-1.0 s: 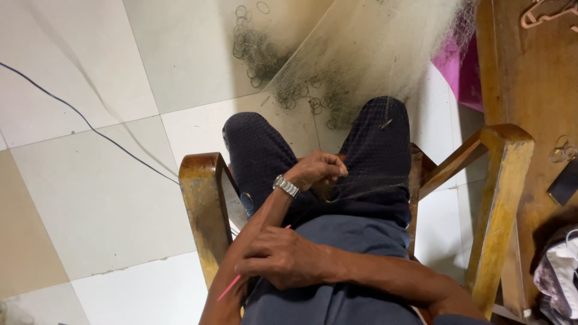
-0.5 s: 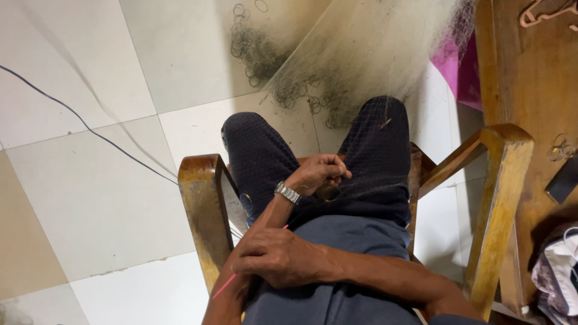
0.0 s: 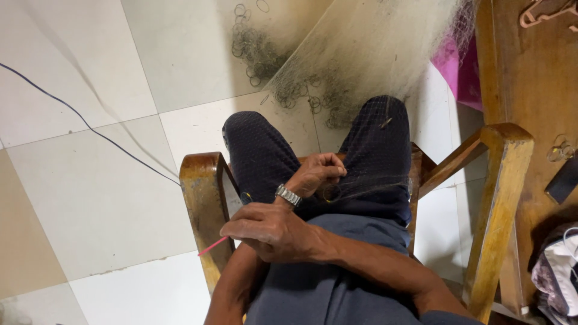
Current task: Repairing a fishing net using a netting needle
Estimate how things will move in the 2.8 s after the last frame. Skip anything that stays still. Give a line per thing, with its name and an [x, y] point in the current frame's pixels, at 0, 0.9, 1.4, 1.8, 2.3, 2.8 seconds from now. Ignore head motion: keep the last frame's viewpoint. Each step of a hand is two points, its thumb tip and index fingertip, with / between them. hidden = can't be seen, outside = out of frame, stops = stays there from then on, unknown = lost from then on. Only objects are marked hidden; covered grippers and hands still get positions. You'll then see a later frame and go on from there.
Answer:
pink netting needle: [224, 239] [218, 222] [222, 217] [221, 217] [344, 150] [354, 189]
left hand: [344, 172]/[344, 169] [346, 183]/[348, 175] [346, 182]/[347, 176] [345, 183]/[347, 178] [335, 181]/[338, 177] [341, 174]/[336, 164]
right hand: [235, 235]/[224, 236] [229, 218]/[215, 216] [231, 216]/[218, 212] [230, 214]/[216, 210] [353, 160]/[348, 153] [358, 198]/[355, 191]

